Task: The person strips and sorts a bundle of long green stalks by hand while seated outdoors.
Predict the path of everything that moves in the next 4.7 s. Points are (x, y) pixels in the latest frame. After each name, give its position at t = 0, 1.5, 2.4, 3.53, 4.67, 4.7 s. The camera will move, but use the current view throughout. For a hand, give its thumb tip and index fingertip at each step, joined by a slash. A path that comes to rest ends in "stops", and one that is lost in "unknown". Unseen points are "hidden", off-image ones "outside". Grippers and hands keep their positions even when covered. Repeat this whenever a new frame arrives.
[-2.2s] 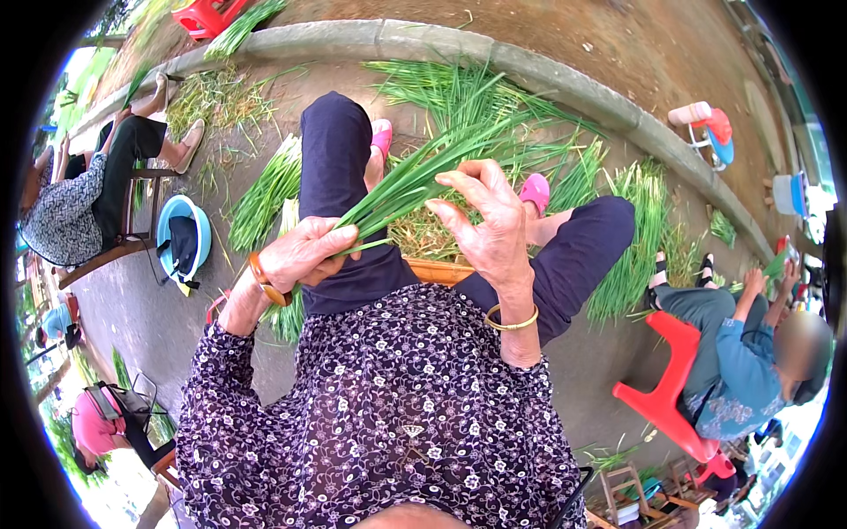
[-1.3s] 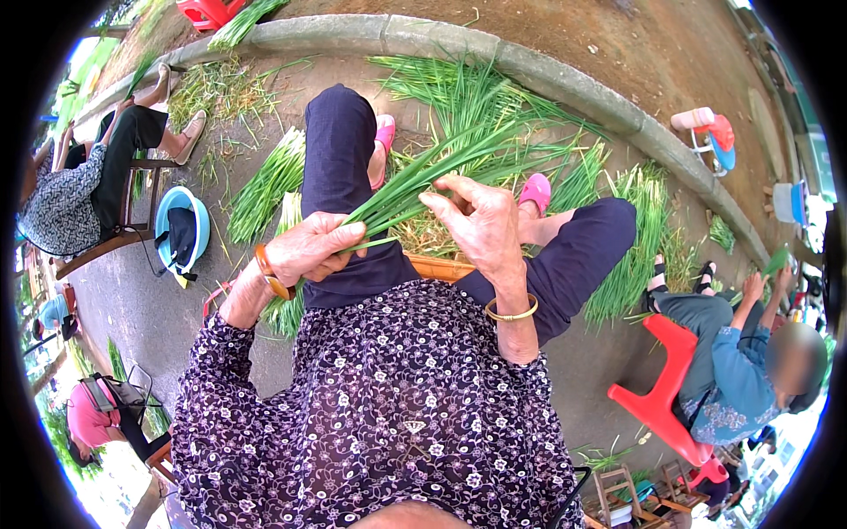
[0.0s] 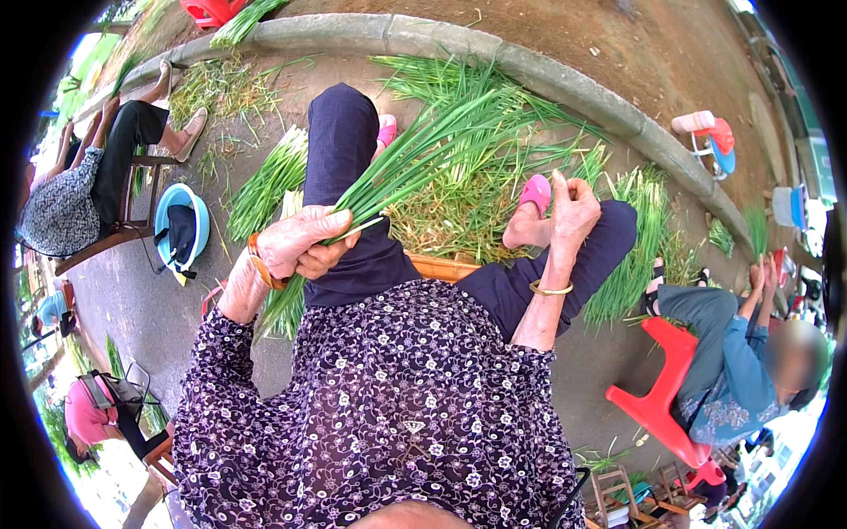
bundle of long green stalks: (390, 172) (377, 182) (369, 182) (198, 152) (357, 108) (371, 105)
left hand: (346, 210)/(346, 245) (373, 195)/(381, 215) (373, 192)/(376, 212) (139, 108)/(150, 113) (323, 64)/(363, 64) (329, 62)/(372, 62)
right hand: (562, 179)/(564, 182) (414, 201)/(406, 204) (424, 201)/(418, 200) (548, 179)/(552, 180) (412, 215)/(401, 230) (419, 210)/(406, 225)

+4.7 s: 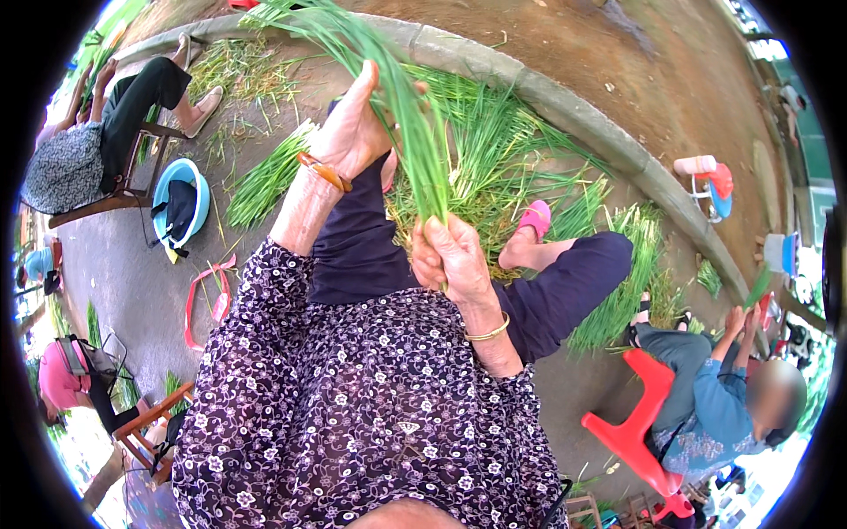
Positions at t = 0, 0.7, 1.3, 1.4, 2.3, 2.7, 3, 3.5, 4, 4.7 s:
bundle of long green stalks: (404, 112) (465, 181) (491, 187) (499, 189) (478, 173) (477, 169) (475, 169) (464, 155) (480, 164) (462, 155)
left hand: (370, 63)/(408, 71) (445, 216)/(458, 233) (453, 234)/(454, 243) (453, 233)/(455, 244) (450, 218)/(451, 222) (448, 215)/(453, 212) (448, 211)/(453, 210) (447, 210)/(454, 206) (453, 222)/(460, 215) (438, 196)/(450, 199)
right hand: (435, 220)/(419, 233) (435, 236)/(423, 247) (473, 205)/(454, 205) (477, 203)/(460, 201) (464, 208)/(456, 216) (471, 205)/(461, 211) (475, 204)/(463, 207) (499, 204)/(486, 196) (472, 198)/(464, 199) (507, 204)/(503, 198)

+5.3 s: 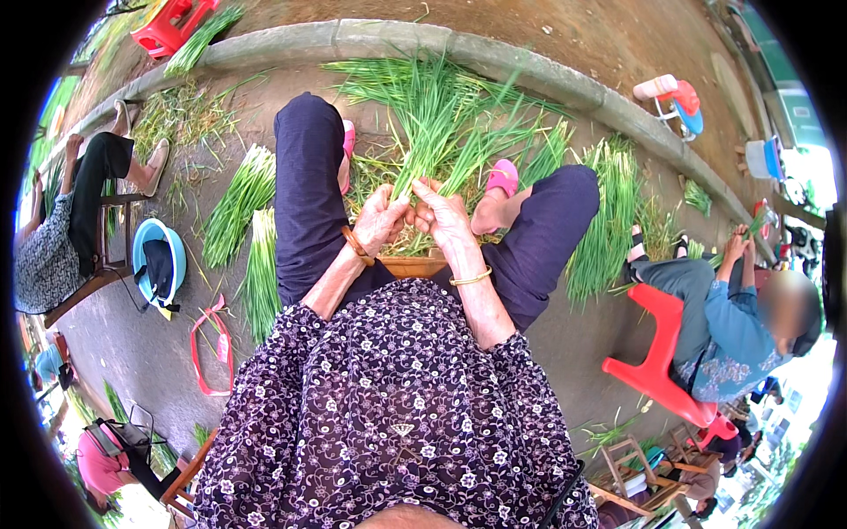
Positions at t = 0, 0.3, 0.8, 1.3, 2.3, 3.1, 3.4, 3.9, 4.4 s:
left hand: (406, 196)/(406, 196) (401, 191)/(404, 192) (403, 197)/(401, 191) (405, 197)/(402, 191) (391, 183)/(397, 181) (404, 198)/(408, 193) (407, 198)/(412, 194) (394, 192)/(398, 184) (405, 197)/(411, 193)
right hand: (417, 183)/(421, 184) (419, 182)/(420, 186) (452, 171)/(429, 176) (430, 176)/(421, 181) (449, 168)/(442, 172) (420, 177)/(423, 180) (430, 174)/(435, 176) (470, 172)/(457, 174) (436, 174)/(423, 172)

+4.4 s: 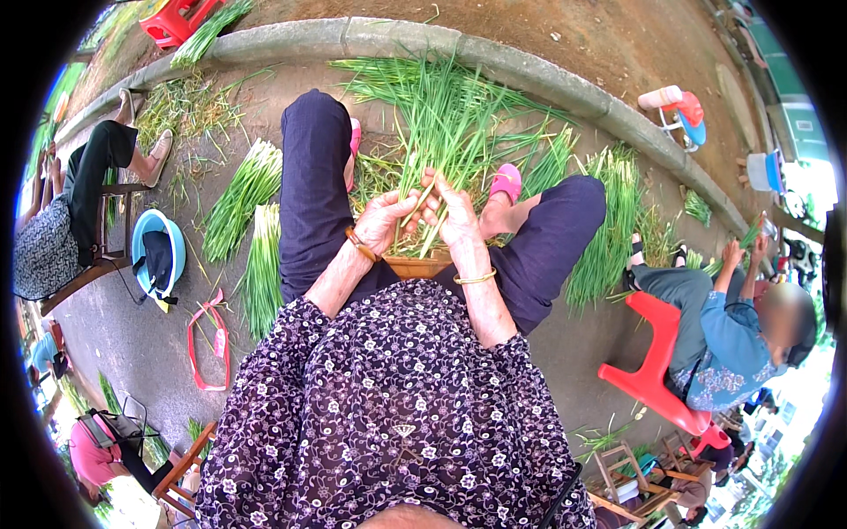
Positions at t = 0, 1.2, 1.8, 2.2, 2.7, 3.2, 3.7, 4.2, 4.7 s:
bundle of long green stalks: (443, 152) (429, 152) (450, 151) (453, 151) (444, 155) (453, 158) (473, 166) (470, 165) (472, 157)
left hand: (412, 197)/(417, 195) (400, 184)/(414, 180) (414, 209)/(416, 209) (415, 209)/(417, 206) (415, 218)/(420, 210) (415, 222)/(425, 217) (389, 189)/(416, 204) (383, 172)/(430, 175) (406, 187)/(430, 204)
right hand: (443, 176)/(430, 174) (415, 195)/(413, 189) (436, 180)/(430, 182) (442, 174)/(428, 173) (444, 171)/(419, 173) (451, 169)/(429, 170) (463, 168)/(448, 169) (448, 171)/(441, 170) (435, 176)/(426, 176)

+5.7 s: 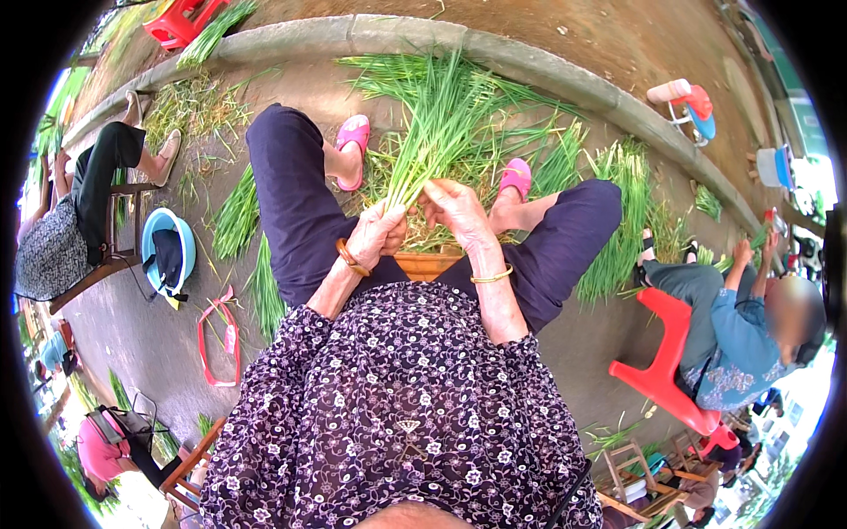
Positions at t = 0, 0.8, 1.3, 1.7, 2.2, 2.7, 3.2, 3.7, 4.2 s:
bundle of long green stalks: (426, 145) (420, 144) (415, 141) (409, 141) (425, 143) (431, 140) (428, 139) (430, 140) (437, 139)
left hand: (402, 206)/(410, 211) (402, 191)/(404, 198) (398, 188)/(402, 191) (396, 186)/(395, 193) (409, 189)/(417, 195) (413, 194)/(419, 197) (409, 193)/(415, 190) (407, 187)/(414, 189) (406, 185)/(419, 203)
right hand: (432, 184)/(422, 193) (429, 178)/(426, 193) (414, 187)/(413, 194) (444, 169)/(433, 190) (437, 175)/(425, 174) (429, 175)/(426, 177) (434, 175)/(430, 173) (458, 165)/(448, 169) (442, 167)/(434, 173)

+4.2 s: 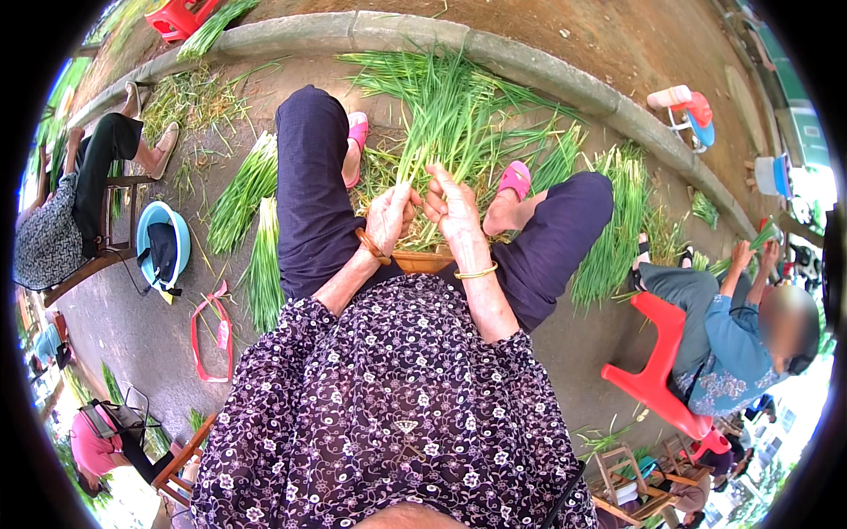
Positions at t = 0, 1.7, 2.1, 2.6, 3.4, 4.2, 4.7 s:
bundle of long green stalks: (437, 139) (435, 140) (442, 140) (447, 141) (451, 140) (456, 144) (450, 149)
left hand: (404, 184)/(417, 202) (406, 187)/(415, 186) (415, 189)/(420, 194) (408, 187)/(416, 212) (405, 186)/(415, 192) (394, 180)/(403, 178) (410, 189)/(415, 188)

